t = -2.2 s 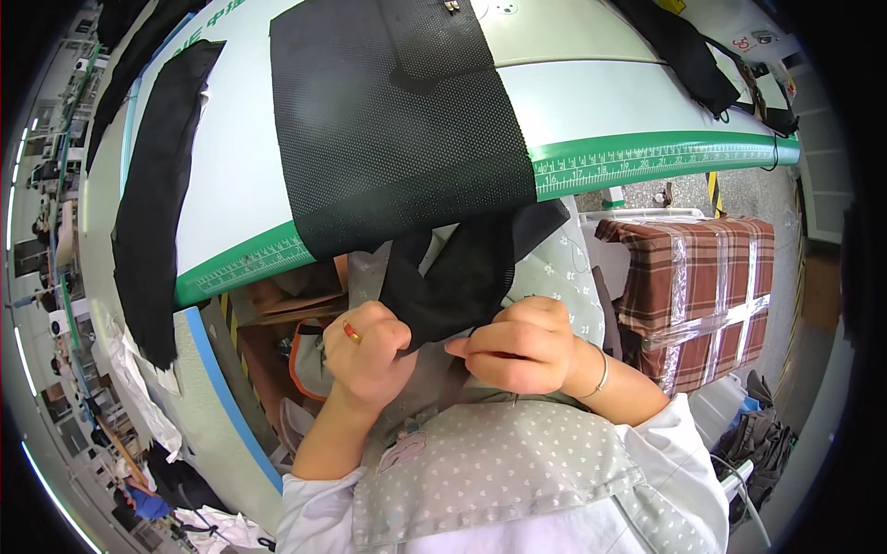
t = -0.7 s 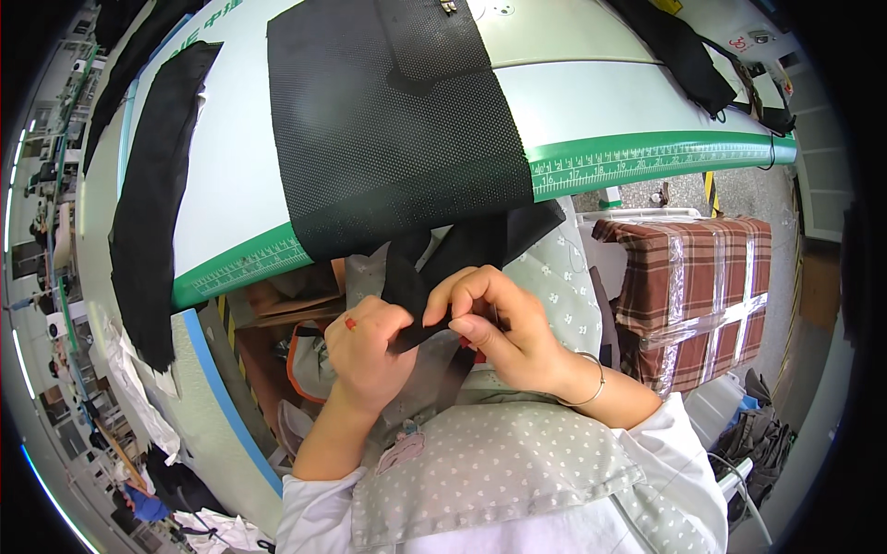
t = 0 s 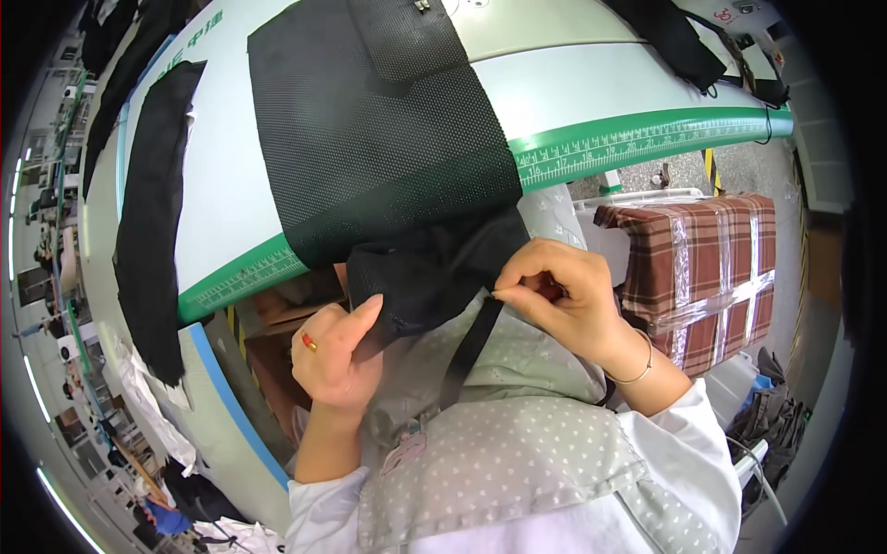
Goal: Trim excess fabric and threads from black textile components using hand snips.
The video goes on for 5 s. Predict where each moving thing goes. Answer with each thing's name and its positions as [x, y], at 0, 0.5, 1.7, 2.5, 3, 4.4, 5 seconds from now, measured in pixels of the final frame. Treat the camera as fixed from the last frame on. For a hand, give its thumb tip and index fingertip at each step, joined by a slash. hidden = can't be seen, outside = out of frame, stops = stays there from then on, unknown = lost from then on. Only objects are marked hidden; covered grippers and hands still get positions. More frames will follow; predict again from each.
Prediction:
black fabric piece with strap: [430, 277] [407, 276] [425, 274] [467, 298] [475, 308] [473, 296] [472, 270]
red-handled thread snips: hidden hidden hidden [542, 265] hidden [533, 272] [524, 287]
left hand: [363, 321]/[373, 300] [367, 316]/[373, 302] [388, 299]/[378, 293] [444, 302]/[448, 293] [454, 315]/[457, 297] [453, 306]/[449, 299] [437, 313]/[444, 315]
right hand: [500, 294]/[508, 285] [424, 330]/[420, 313] [465, 288]/[469, 277] [501, 271]/[504, 257] [486, 273]/[478, 257] [499, 268]/[494, 270] [479, 354]/[475, 331]

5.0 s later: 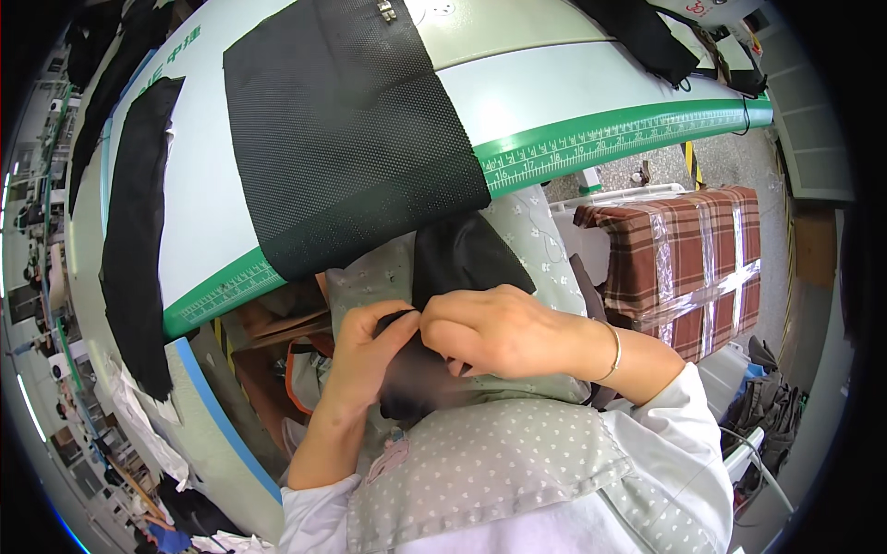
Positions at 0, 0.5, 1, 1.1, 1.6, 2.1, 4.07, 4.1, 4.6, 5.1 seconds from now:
black fabric piece with strap: [446, 274] [401, 314] [416, 303] [420, 289] [411, 289] [420, 287] [411, 272] [413, 271] [427, 308] [434, 321]
red-handled thread snips: [498, 288] [490, 301] [501, 335] [502, 355] [498, 355] hidden [506, 267] [497, 272] [502, 277] hidden
left hand: [413, 318]/[421, 320] [365, 338]/[370, 329] [386, 328]/[378, 314] [403, 331]/[401, 316] [403, 327]/[403, 328] [400, 326]/[397, 339] [377, 291]/[375, 283] [385, 293]/[382, 286] [408, 295]/[405, 293] [411, 292]/[418, 280]
right hand: [458, 357]/[451, 334] [460, 312]/[453, 275] [459, 304]/[449, 293] [464, 315]/[446, 305] [447, 321]/[439, 317] [453, 337]/[451, 340] [462, 292]/[469, 246] [453, 306]/[456, 242] [447, 290]/[458, 287] [450, 288]/[442, 268]

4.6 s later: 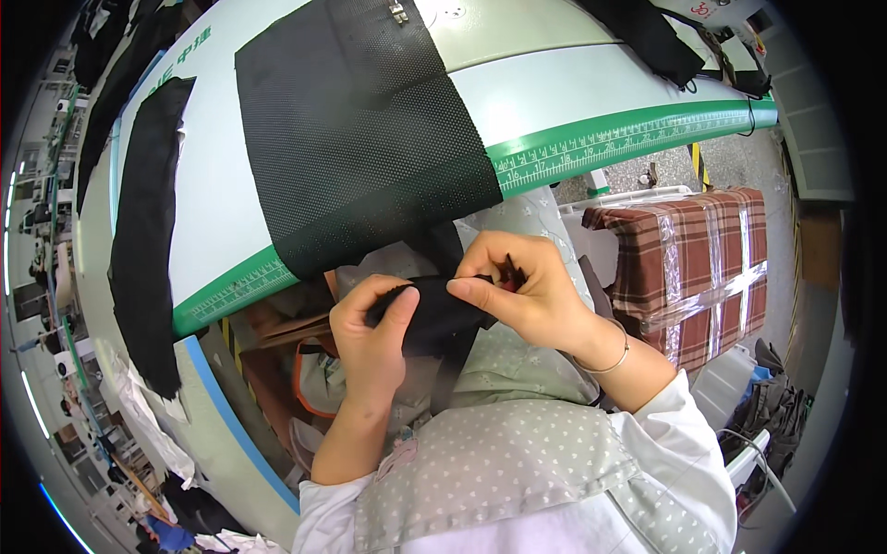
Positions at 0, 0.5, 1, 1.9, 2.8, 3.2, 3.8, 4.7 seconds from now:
black fabric piece with strap: [437, 307] [443, 320] [449, 300] [447, 311] [438, 291] [435, 293] [465, 275] [459, 266]
left hand: [417, 295]/[414, 293] [421, 292]/[428, 281] [422, 297]/[429, 283] [417, 297]/[423, 285] [409, 289]/[413, 288] [399, 287]/[413, 282] [429, 312]/[433, 313] [452, 311]/[443, 290]
right hand: [456, 290]/[467, 287] [459, 288]/[451, 268] [470, 264]/[467, 243] [453, 295]/[455, 268] [549, 284]/[563, 275] [475, 301]/[461, 269] [497, 315]/[496, 319] [465, 293]/[483, 288]

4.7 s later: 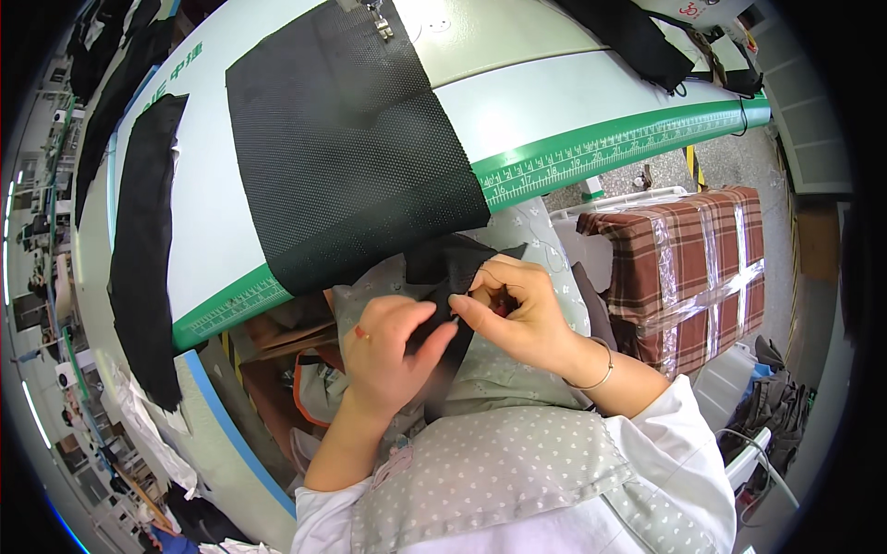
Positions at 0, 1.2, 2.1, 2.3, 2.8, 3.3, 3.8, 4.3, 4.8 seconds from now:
black fabric piece with strap: [446, 281] [444, 308] [443, 290] [444, 283] [438, 286] [440, 318] [446, 296] [441, 284] [434, 297]
red-handled thread snips: [500, 299] [508, 273] [498, 313] [494, 320] [492, 326] [507, 343] [517, 354] [471, 348] [488, 280]
left hand: [441, 325]/[430, 306] [420, 307]/[425, 302] [422, 309]/[414, 306] [433, 310]/[425, 300] [420, 310]/[418, 299] [419, 313]/[426, 305] [408, 310]/[410, 297] [419, 322]/[420, 306] [431, 322]/[428, 312]
right hand: [453, 307]/[470, 302] [460, 295]/[465, 278] [467, 308]/[465, 297] [462, 311]/[463, 302] [455, 325]/[460, 312] [463, 292]/[464, 274] [495, 345]/[503, 363] [436, 321]/[435, 306] [442, 300]/[449, 307]

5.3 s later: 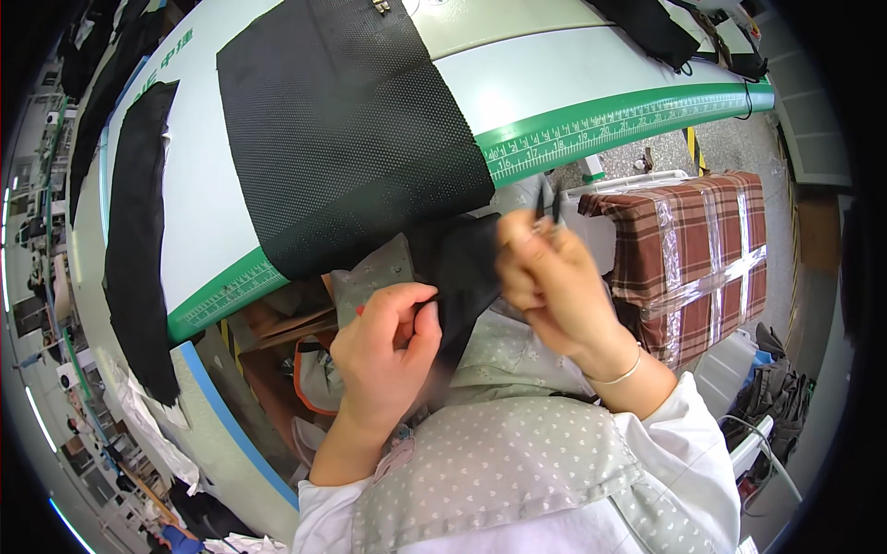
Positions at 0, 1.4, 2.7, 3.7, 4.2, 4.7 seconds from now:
black fabric piece with strap: [455, 277] [432, 286] [445, 273] [472, 269] stops
red-handled thread snips: [546, 222] [483, 279] [493, 275] [483, 332] stops
right hand: [516, 228]/[512, 246] [446, 304]/[447, 273] [469, 297]/[484, 272] [487, 311]/[476, 356] stops

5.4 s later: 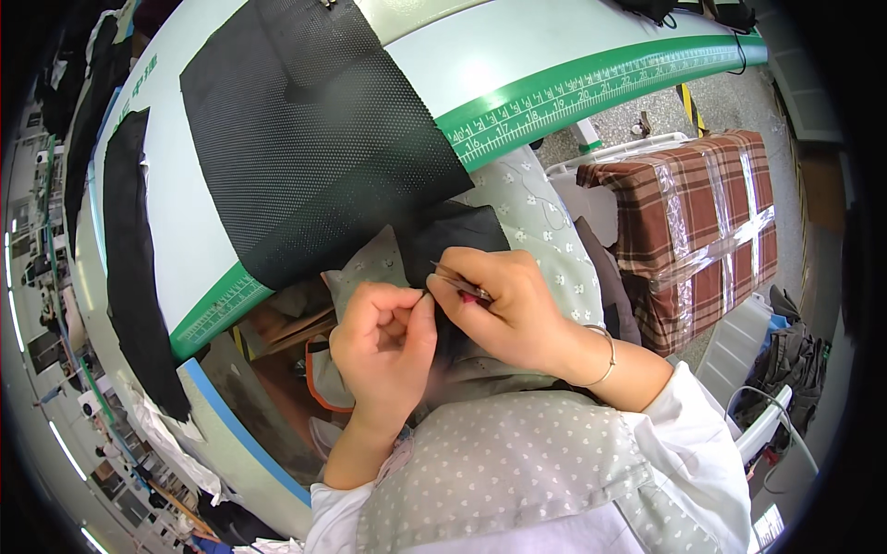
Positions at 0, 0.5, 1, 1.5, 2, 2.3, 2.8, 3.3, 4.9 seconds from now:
black fabric piece with strap: [443, 247] [433, 268] [423, 302] [419, 274] [400, 265] [397, 267] [409, 286] [397, 277] [409, 315]
red-handled thread snips: [464, 287] [486, 276] [471, 288] [490, 362] [457, 349] [461, 341] [489, 246] [468, 280] [456, 244]
left hand: [421, 297]/[410, 299] [445, 311]/[416, 272] [410, 330]/[410, 309] [369, 312]/[370, 313] [392, 316]/[387, 317] [392, 320]/[383, 324] [392, 323]/[388, 334] [401, 318]/[396, 328] [371, 277]/[382, 291]
right hand: [438, 293]/[460, 296] [440, 274]/[463, 289] [448, 326]/[422, 283] [468, 329]/[454, 318] [420, 330]/[398, 313] [419, 325]/[405, 320] [448, 273]/[426, 252] [440, 301]/[432, 297] [428, 286]/[431, 229]

